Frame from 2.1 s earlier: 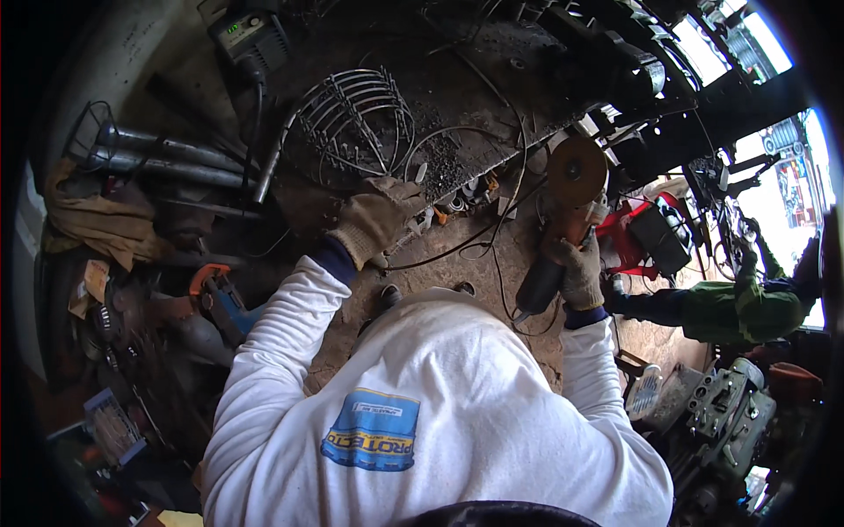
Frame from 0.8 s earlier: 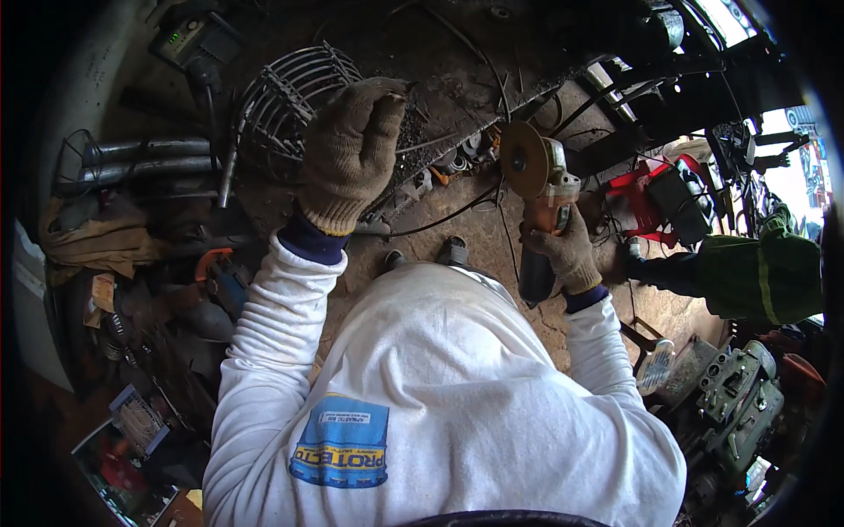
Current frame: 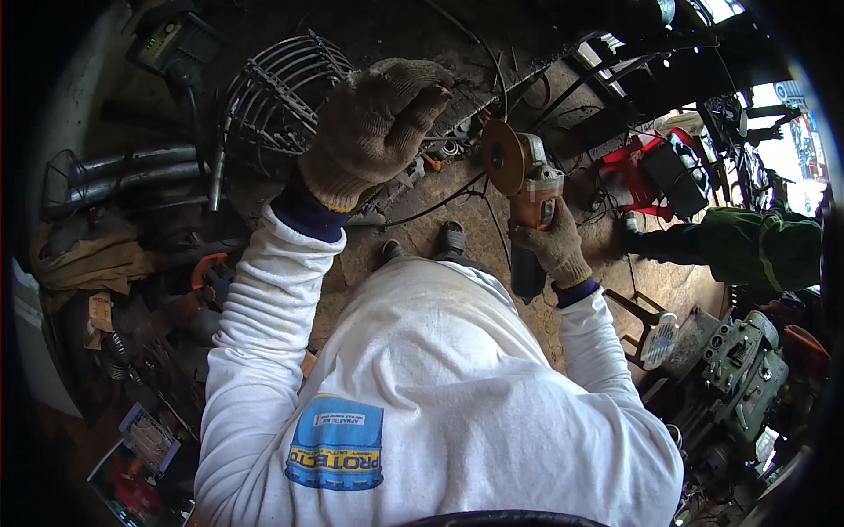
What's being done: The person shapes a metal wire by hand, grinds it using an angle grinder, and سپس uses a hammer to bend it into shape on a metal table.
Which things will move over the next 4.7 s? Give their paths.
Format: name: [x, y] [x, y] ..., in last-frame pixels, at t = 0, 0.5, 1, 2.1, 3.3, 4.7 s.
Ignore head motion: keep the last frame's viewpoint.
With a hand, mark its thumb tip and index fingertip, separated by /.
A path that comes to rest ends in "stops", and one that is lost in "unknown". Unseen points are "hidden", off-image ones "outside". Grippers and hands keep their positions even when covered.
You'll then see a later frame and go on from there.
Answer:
orange angle grinder: [530, 203] [514, 209] [511, 207] [519, 212] [509, 203] [509, 201]
left hand: [443, 98]/[441, 79] [433, 98]/[435, 79] [431, 85]/[442, 72] [440, 79]/[449, 65] [445, 94]/[446, 69] [448, 94]/[447, 69]
right hand: [509, 235]/[526, 191] [493, 237]/[514, 195] [486, 234]/[511, 195] [495, 238]/[518, 200] [486, 225]/[510, 190] [488, 226]/[511, 190]

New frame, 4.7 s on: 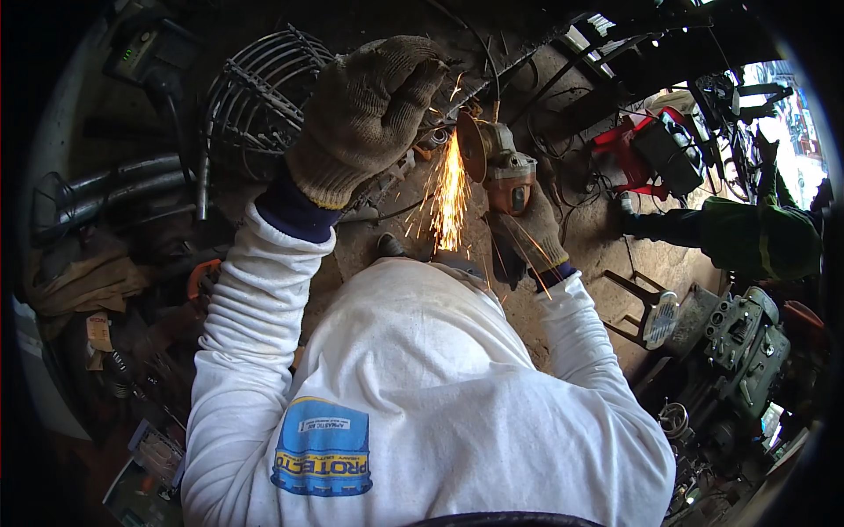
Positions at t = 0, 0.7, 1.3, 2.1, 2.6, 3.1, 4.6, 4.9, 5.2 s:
orange angle grinder: [506, 188] [508, 190] [509, 187] [509, 189] [510, 184] [507, 192] [531, 200] [537, 203] [542, 202]
curved metal wire: [398, 124] [400, 125] [400, 122] [400, 123] [400, 122] [397, 124] [363, 114] [374, 105] [380, 102]
left hand: [442, 81]/[440, 54] [431, 70]/[436, 56] [434, 73]/[438, 56] [436, 81]/[434, 54] [430, 68]/[435, 55] [427, 63]/[434, 52] [347, 36]/[329, 11] [415, 152]/[420, 120] [421, 117]/[427, 104]
right hand: [486, 215]/[508, 177] [488, 214]/[506, 175] [490, 214]/[508, 175] [488, 215]/[509, 178] [490, 209]/[507, 174] [487, 220]/[506, 182] [512, 223]/[525, 194] [518, 227]/[531, 199] [525, 223]/[538, 195]

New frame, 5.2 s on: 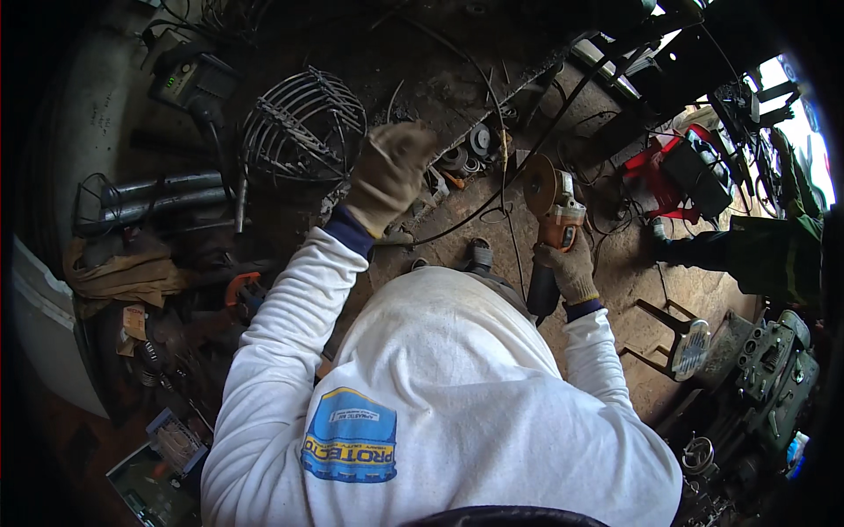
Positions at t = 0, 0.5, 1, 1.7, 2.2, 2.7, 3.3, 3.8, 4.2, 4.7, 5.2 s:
orange angle grinder: [557, 228] [552, 227] [534, 214] [527, 213] [522, 215] [515, 214] [515, 210] [515, 225] [516, 218] stops
curved metal wire: [389, 136] [369, 130] [381, 146] [371, 151] stops
left hand: [427, 148]/[432, 136] [376, 103]/[381, 102] [401, 126]/[396, 130] [378, 131]/[384, 137] [380, 137]/[385, 143] [386, 141]/[388, 140] [390, 143]/[390, 140] [391, 142]/[390, 137] [383, 132]/[385, 138] [389, 138]/[384, 140] [386, 140]/[388, 143]
right hand: [538, 248]/[553, 220] [533, 252]/[548, 219] [514, 243]/[531, 204] [504, 242]/[525, 203] [500, 245]/[521, 204] [495, 243]/[517, 200] [493, 235]/[515, 199] [497, 253]/[519, 216] [496, 246]/[519, 204] stops

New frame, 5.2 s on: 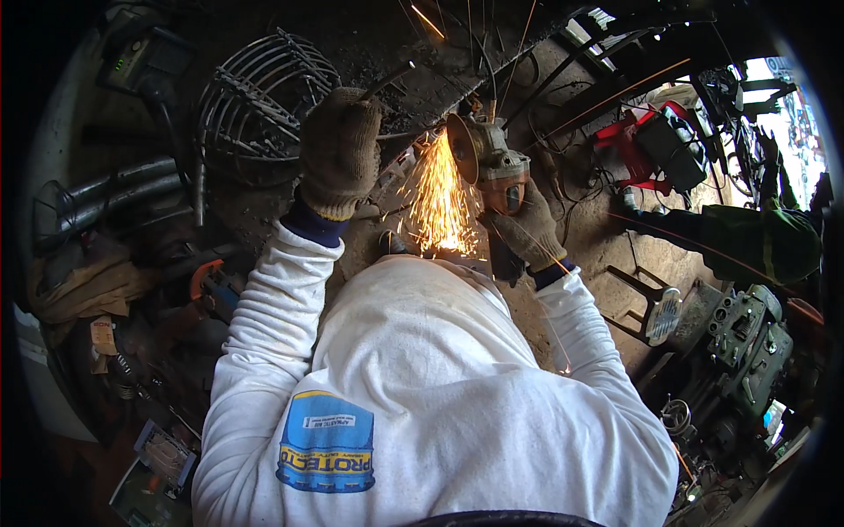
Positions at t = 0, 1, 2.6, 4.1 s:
curved metal wire: [353, 124] [354, 124] [352, 124] [322, 122]
left hand: [367, 112]/[368, 115] [369, 120]/[370, 115] [370, 122]/[371, 109] [307, 87]/[332, 109]
right hand: [480, 216]/[498, 174] [478, 210]/[501, 170] [480, 210]/[499, 170] [500, 219]/[509, 185]

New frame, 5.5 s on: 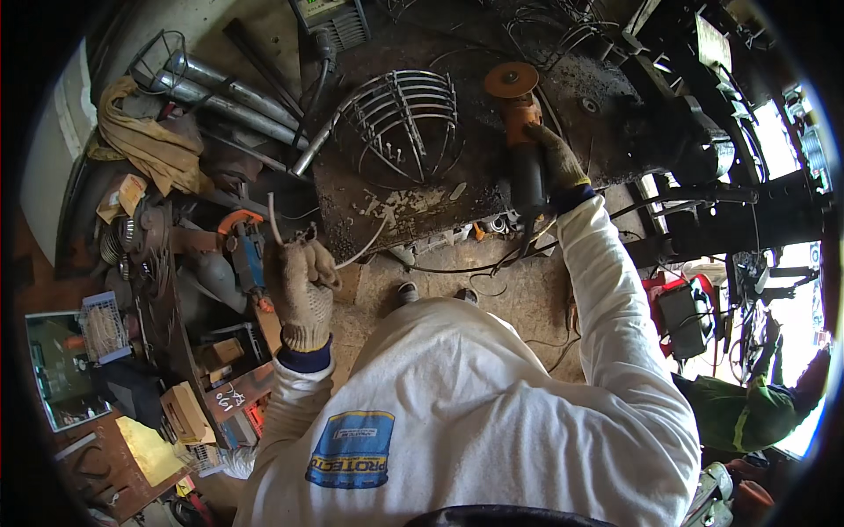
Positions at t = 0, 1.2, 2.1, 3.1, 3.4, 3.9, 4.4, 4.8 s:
orange angle grinder: [522, 132] [540, 124] [533, 115] [540, 117] stops
curved metal wire: [314, 265] [306, 254] [324, 244] [413, 211] [411, 155] [417, 125] [413, 136] [406, 149]
left hand: [293, 248]/[299, 263] [285, 232]/[289, 230] [301, 216]/[308, 234] [382, 226]/[366, 211] [377, 184]/[375, 168] [376, 154]/[373, 144] [371, 159]/[364, 148] [331, 190]/[326, 180]
right hand: [528, 124]/[511, 130] [531, 130]/[545, 131] [526, 122]/[543, 122] [476, 199]/[462, 187] [456, 158]/[446, 144] [471, 126]/[469, 113] [462, 136]/[463, 128] [472, 136]/[476, 133]

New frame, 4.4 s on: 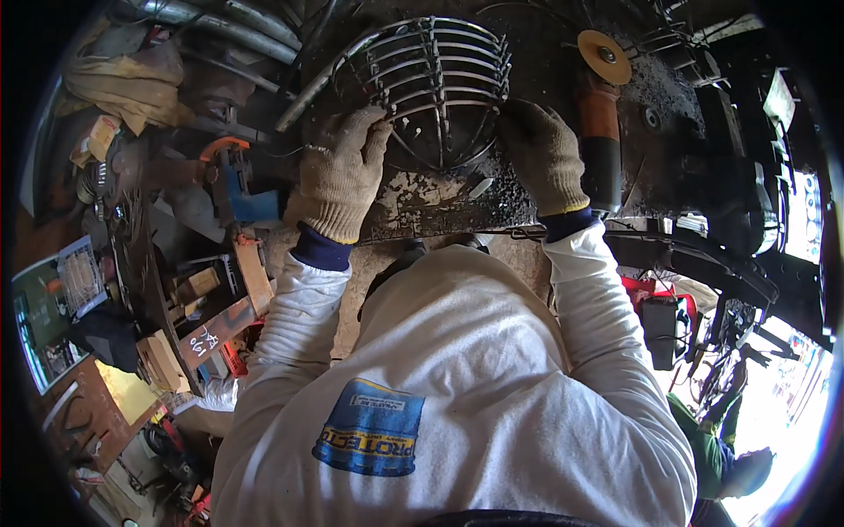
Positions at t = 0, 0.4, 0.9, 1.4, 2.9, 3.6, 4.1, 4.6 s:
curved metal wire: [443, 104] [429, 112] [435, 108] [440, 113] [444, 127] [456, 172] stops
hammer with metal pipe handle: [311, 90] [311, 90] [311, 90] [311, 90] [311, 90] [311, 90] [311, 90] [327, 68]
left hand: [382, 126]/[375, 110] [325, 156]/[320, 142] [367, 145]/[358, 134] [371, 148]/[361, 137] [366, 156]/[354, 146] [398, 215]/[395, 195] [332, 140]/[310, 121] [316, 103]/[292, 106]
right hand: [505, 117]/[507, 106] [515, 120]/[520, 113] [505, 122]/[511, 114] [513, 126]/[518, 117] [524, 131]/[524, 117] [527, 198]/[534, 191] [531, 196]/[552, 168] [528, 191]/[540, 160]

